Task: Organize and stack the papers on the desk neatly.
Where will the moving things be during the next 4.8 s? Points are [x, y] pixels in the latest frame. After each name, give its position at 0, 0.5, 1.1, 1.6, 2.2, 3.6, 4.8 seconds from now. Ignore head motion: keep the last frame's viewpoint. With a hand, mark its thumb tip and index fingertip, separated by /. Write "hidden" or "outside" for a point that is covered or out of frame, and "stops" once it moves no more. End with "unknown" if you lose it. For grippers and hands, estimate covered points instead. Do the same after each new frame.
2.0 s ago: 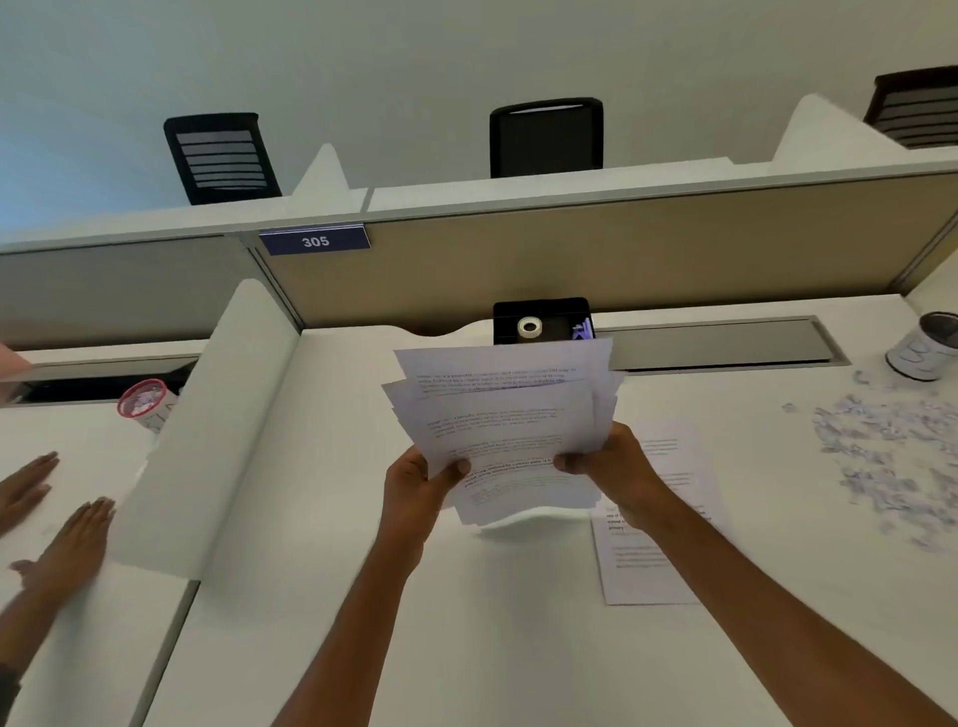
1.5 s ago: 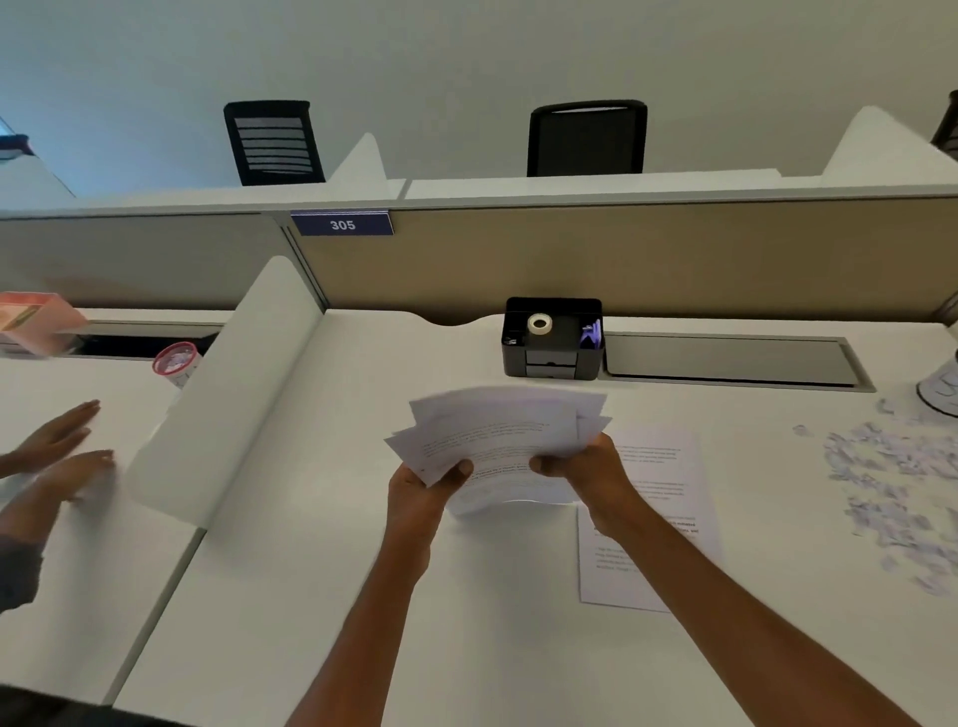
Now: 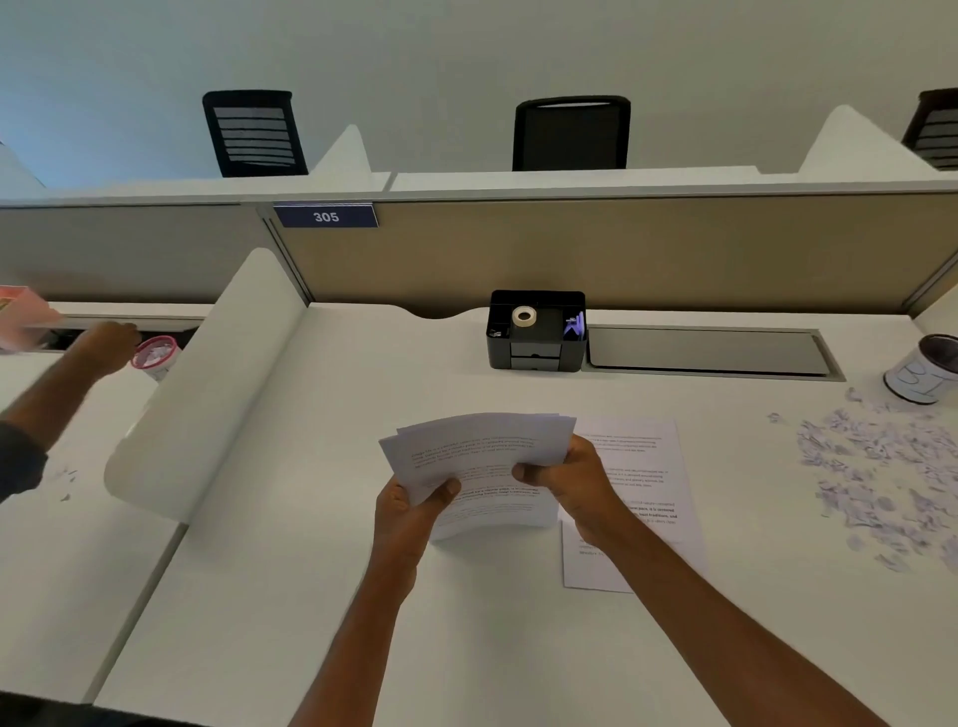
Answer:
stack of printed papers: [484, 471] [493, 445] [575, 434] [623, 496] [623, 503] [582, 472] [559, 461]
left hand: [455, 485]/[439, 461] [464, 481]/[454, 461] [546, 462]/[532, 449] [582, 509]/[570, 501] [583, 519]/[561, 493] [518, 424]/[516, 417] [497, 453]/[492, 440]
right hand: [513, 472]/[517, 437] [531, 485]/[533, 457] [624, 484]/[629, 462] [669, 525]/[675, 506] [671, 533]/[692, 511] [629, 467]/[623, 459] [619, 471]/[628, 459]

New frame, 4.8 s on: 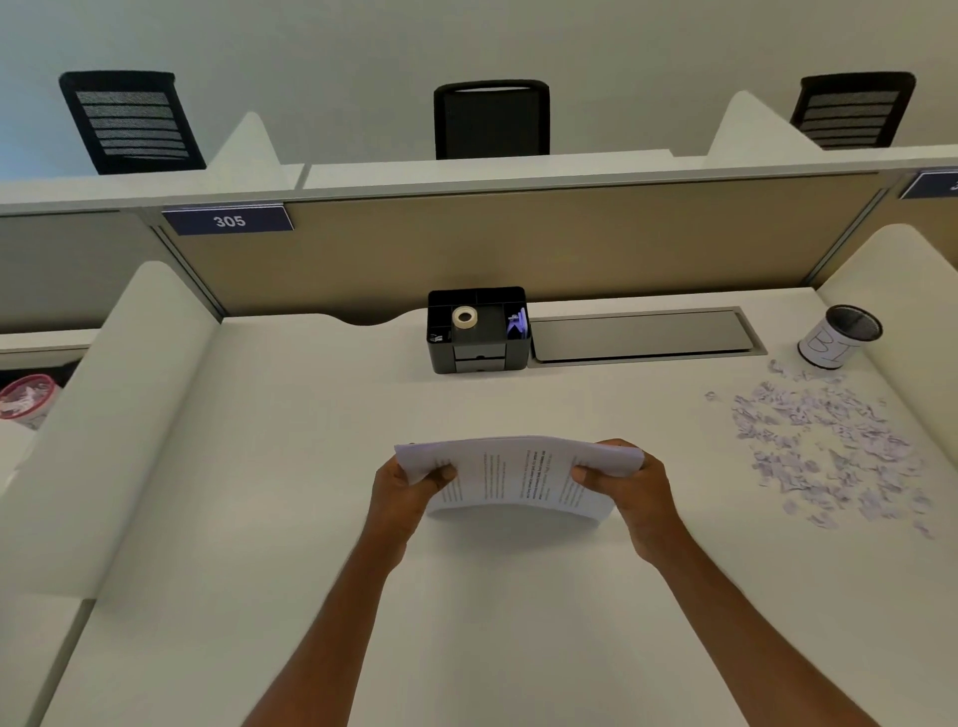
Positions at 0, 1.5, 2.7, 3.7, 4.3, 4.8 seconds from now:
stack of printed papers: [516, 472] [495, 461] [517, 455] [448, 407] [363, 365] [365, 378]
left hand: [452, 471]/[445, 458] [452, 468]/[424, 441] [486, 462]/[476, 434] [421, 464]/[413, 441] [331, 398]/[322, 386] [334, 393]/[324, 391]
right hand: [578, 477]/[585, 461] [539, 439]/[537, 432] [545, 467]/[553, 431] [484, 469]/[481, 438] [397, 411]/[403, 392] [389, 405]/[399, 390]

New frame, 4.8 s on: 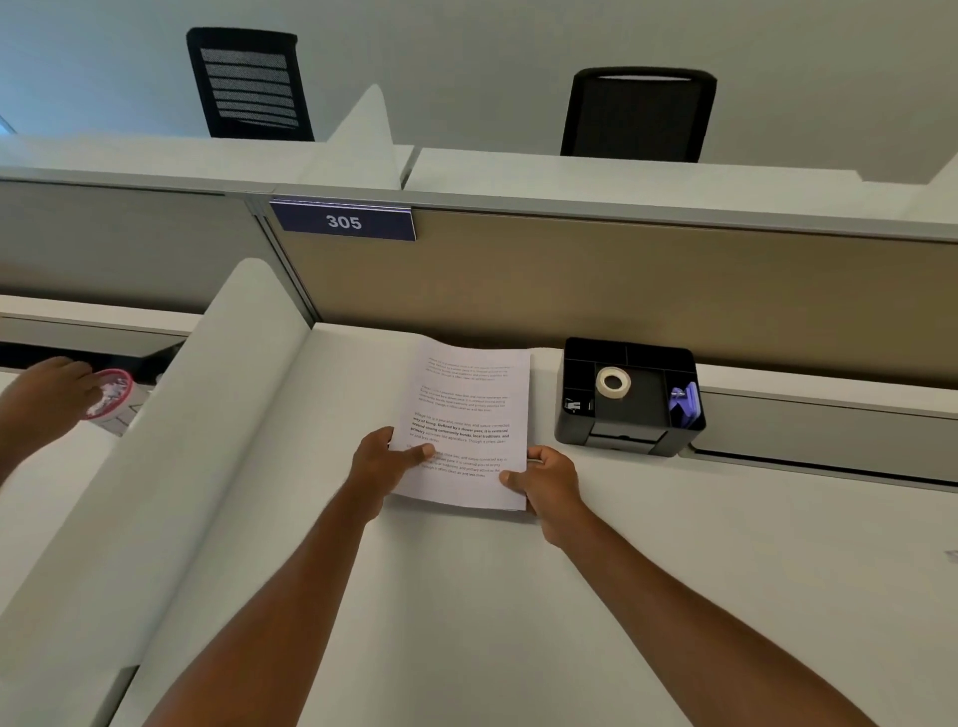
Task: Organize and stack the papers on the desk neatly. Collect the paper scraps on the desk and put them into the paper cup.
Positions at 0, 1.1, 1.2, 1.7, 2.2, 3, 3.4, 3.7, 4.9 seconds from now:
left hand: [434, 451]/[421, 443] [404, 457]/[392, 450] [407, 468]/[397, 463] [534, 521]/[528, 512] [791, 605]/[763, 573] outside/[934, 623] outside/[948, 632] outside outside
right hand: [500, 481]/[512, 460] [509, 512]/[539, 464] [524, 508]/[553, 465] [658, 545]/[665, 526] [921, 611]/[914, 596] outside outside outside outside

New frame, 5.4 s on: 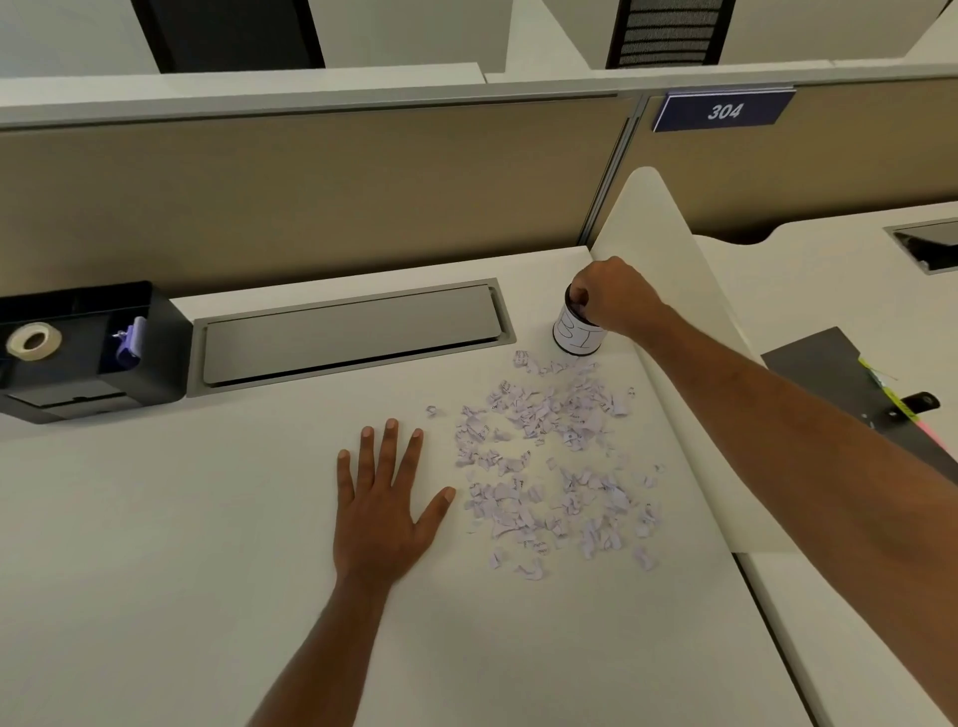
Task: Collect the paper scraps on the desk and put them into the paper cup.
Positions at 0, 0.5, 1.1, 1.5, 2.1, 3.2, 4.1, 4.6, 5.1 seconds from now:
bunch of paper scraps: hidden hidden hidden hidden [616, 503] [616, 503] [616, 503] [644, 507] [618, 496]
right hand: [593, 302]/[579, 302] [626, 338]/[615, 331] [607, 413]/[592, 385] [579, 434]/[576, 409] [605, 407]/[600, 401] [596, 306]/[581, 301] [669, 486]/[659, 458] [637, 553]/[646, 487] [615, 535]/[621, 484]

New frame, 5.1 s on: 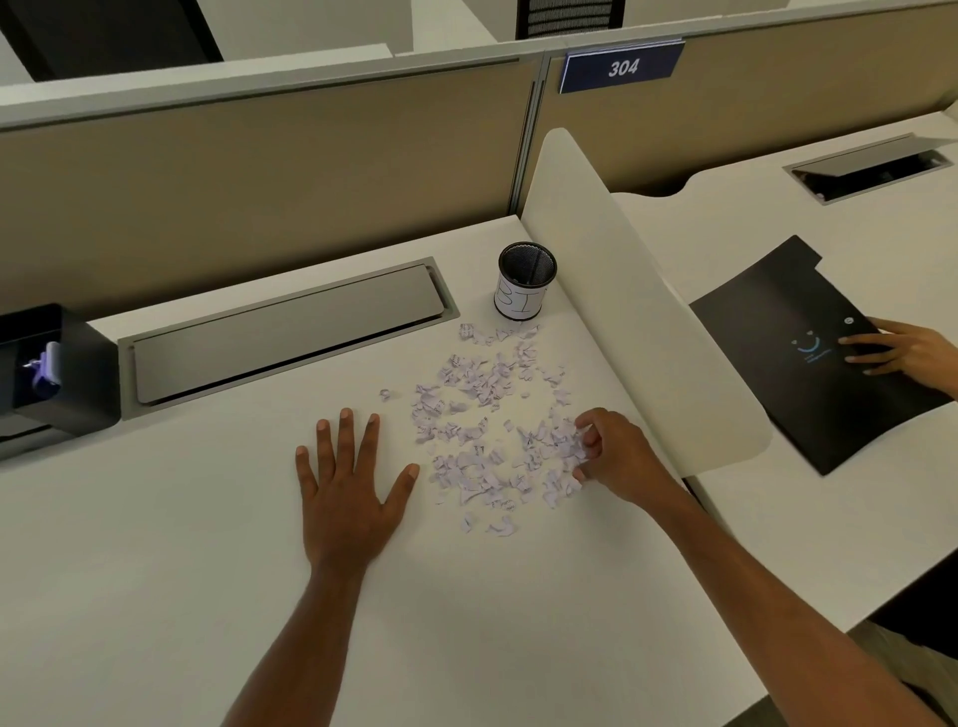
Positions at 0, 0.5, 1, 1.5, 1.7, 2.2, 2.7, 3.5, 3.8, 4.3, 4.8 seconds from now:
bunch of paper scraps: [575, 445] [556, 447] [545, 430] [561, 402] [566, 377] [547, 265] [518, 264] hidden hidden hidden hidden
bunch of paper scraps: hidden hidden hidden hidden hidden hidden [487, 367] [487, 367] [487, 367] [503, 358] [516, 354]
right hand: [576, 481]/[575, 433] [541, 496]/[551, 416] [558, 438]/[542, 432] [561, 415]/[558, 403] [562, 387]/[564, 378] [540, 277]/[547, 270] [521, 261]/[519, 261] [488, 318]/[457, 310] [514, 360]/[475, 334] [543, 375]/[513, 340] [554, 370]/[528, 337]

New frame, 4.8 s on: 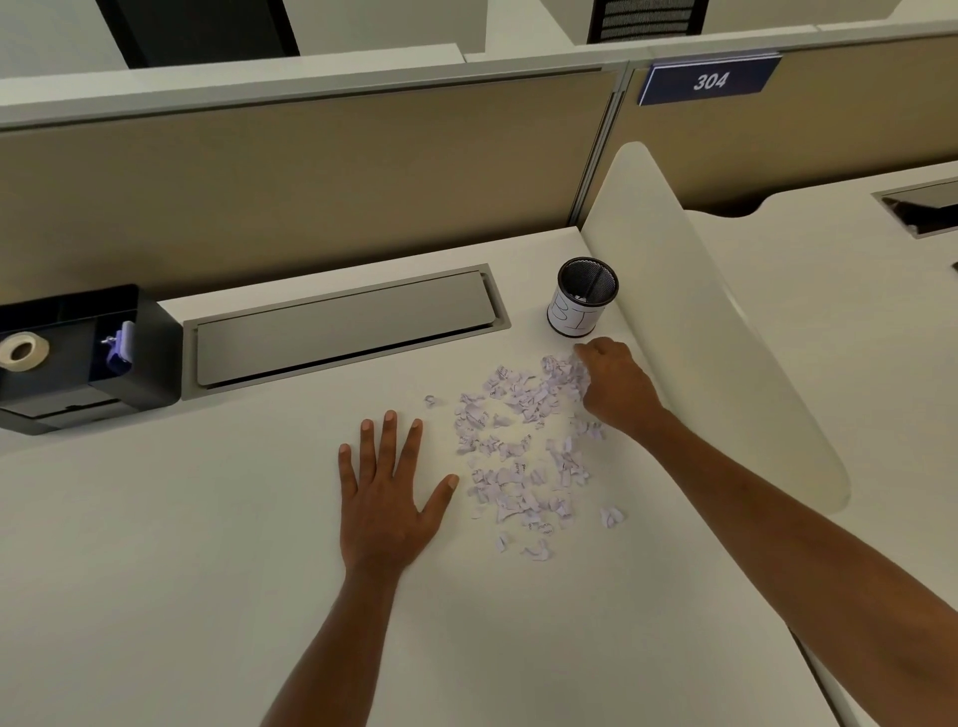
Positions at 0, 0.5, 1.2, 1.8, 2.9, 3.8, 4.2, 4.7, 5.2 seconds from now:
bunch of paper scraps: [569, 375] [550, 392] [583, 377] [592, 275] [578, 290] stops
bunch of paper scraps: hidden hidden [593, 415] [593, 415] [593, 415] [596, 421] [574, 406] [546, 412] [542, 416]
right hand: [604, 393]/[580, 355] [577, 404]/[550, 387] [594, 384]/[590, 378] [596, 287]/[600, 277] [619, 315]/[600, 310] [605, 457]/[604, 412] [560, 425]/[588, 388] [546, 424]/[546, 406] [554, 418]/[550, 415]

